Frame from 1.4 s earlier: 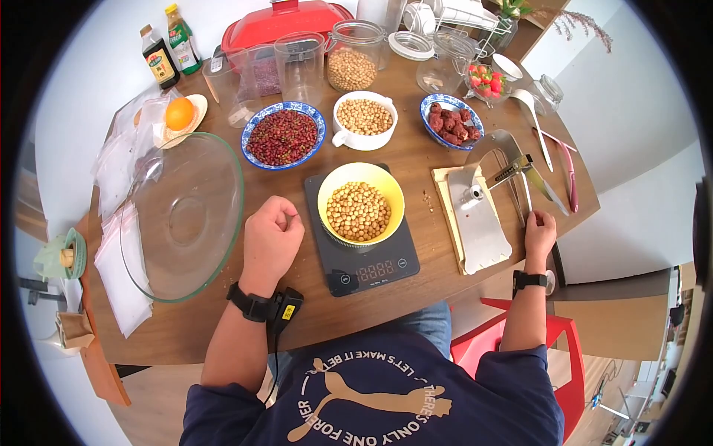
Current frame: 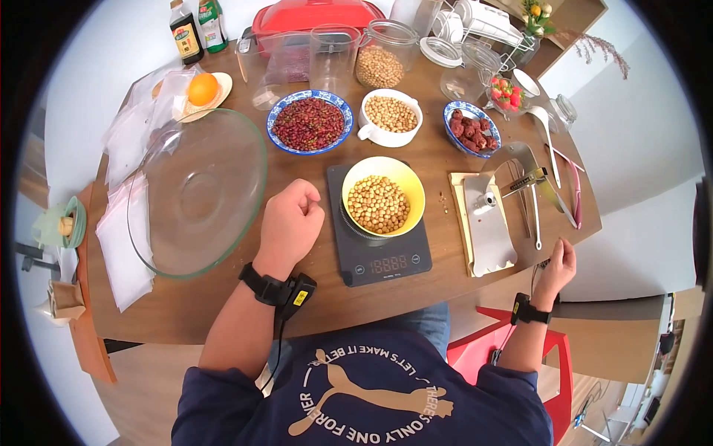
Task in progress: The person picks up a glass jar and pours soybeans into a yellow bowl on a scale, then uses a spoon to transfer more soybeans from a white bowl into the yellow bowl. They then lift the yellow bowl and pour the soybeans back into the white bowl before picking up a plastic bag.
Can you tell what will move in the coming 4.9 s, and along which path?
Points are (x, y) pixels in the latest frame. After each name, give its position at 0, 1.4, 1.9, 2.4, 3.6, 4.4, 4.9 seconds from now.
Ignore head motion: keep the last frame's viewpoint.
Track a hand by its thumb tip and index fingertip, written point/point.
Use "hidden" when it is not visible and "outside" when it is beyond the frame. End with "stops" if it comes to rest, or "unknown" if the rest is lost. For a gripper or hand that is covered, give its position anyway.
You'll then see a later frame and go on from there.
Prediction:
yellow bowl: (383, 197) (371, 193) (357, 187) (363, 193) (426, 95) (411, 90) (403, 80)
left hand: (312, 207)/(312, 201) (345, 208)/(344, 200) (325, 195)/(332, 189) (327, 192)/(334, 190) (317, 190)/(314, 189) unknown
right hand: (560, 241)/(560, 238) (413, 184)/(404, 173) (397, 169)/(383, 175) (413, 183)/(388, 184) (448, 87)/(443, 93) (423, 87)/(438, 79) (412, 102)/(428, 66)

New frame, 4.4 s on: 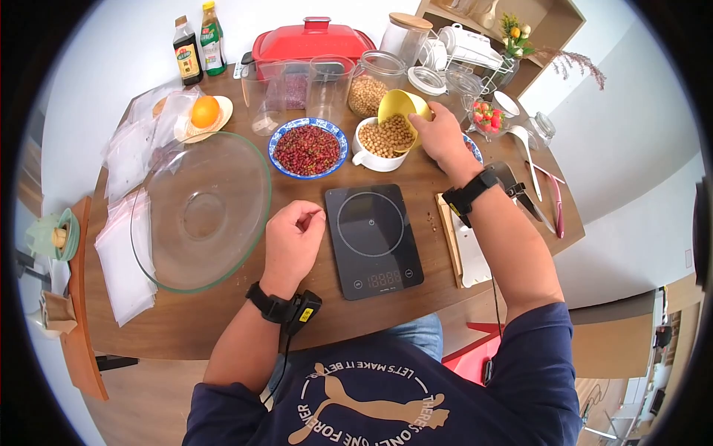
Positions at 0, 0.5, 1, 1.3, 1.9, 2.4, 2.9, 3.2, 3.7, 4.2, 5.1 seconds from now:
yellow bowl: (401, 118) (394, 110) (421, 112) (399, 185) (377, 212) stops
right hand: (411, 116)/(425, 108) (403, 130)/(416, 97) (442, 117)/(446, 102) (436, 175)/(421, 178) (406, 200)/(398, 203) (407, 209)/(398, 206) (438, 211)/(435, 198) (451, 240)/(446, 231) (455, 260)/(449, 255) (480, 271)/(474, 266) (489, 282)/(484, 275)

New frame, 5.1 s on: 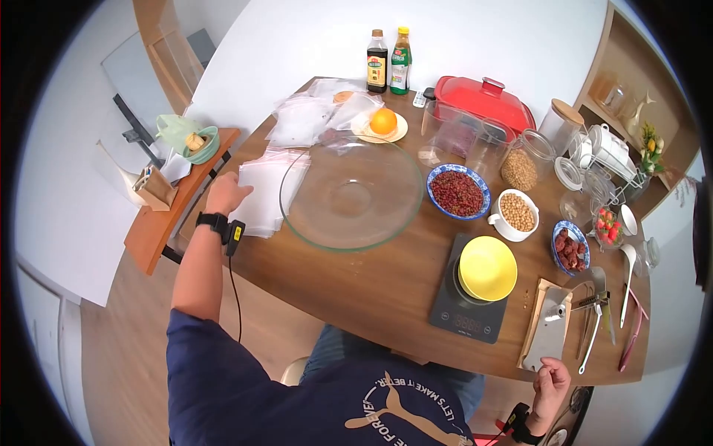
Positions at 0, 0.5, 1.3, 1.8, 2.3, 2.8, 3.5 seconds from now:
clear plastic zip bag: (265, 193) (265, 193) (263, 195) (260, 190) (220, 171) (290, 222) (410, 295)
left hand: (250, 190)/(236, 185) (257, 193)/(243, 182) (252, 197)/(238, 188) (240, 187)/(234, 186) (200, 156)/(203, 162) (239, 204)/(231, 200) (393, 276)/(404, 270)
right hand: (543, 369)/(543, 362) (541, 368)/(541, 361) (537, 367)/(537, 360) (537, 367)/(537, 361) (535, 364)/(536, 357) (531, 369)/(535, 357) (517, 351)/(522, 340)

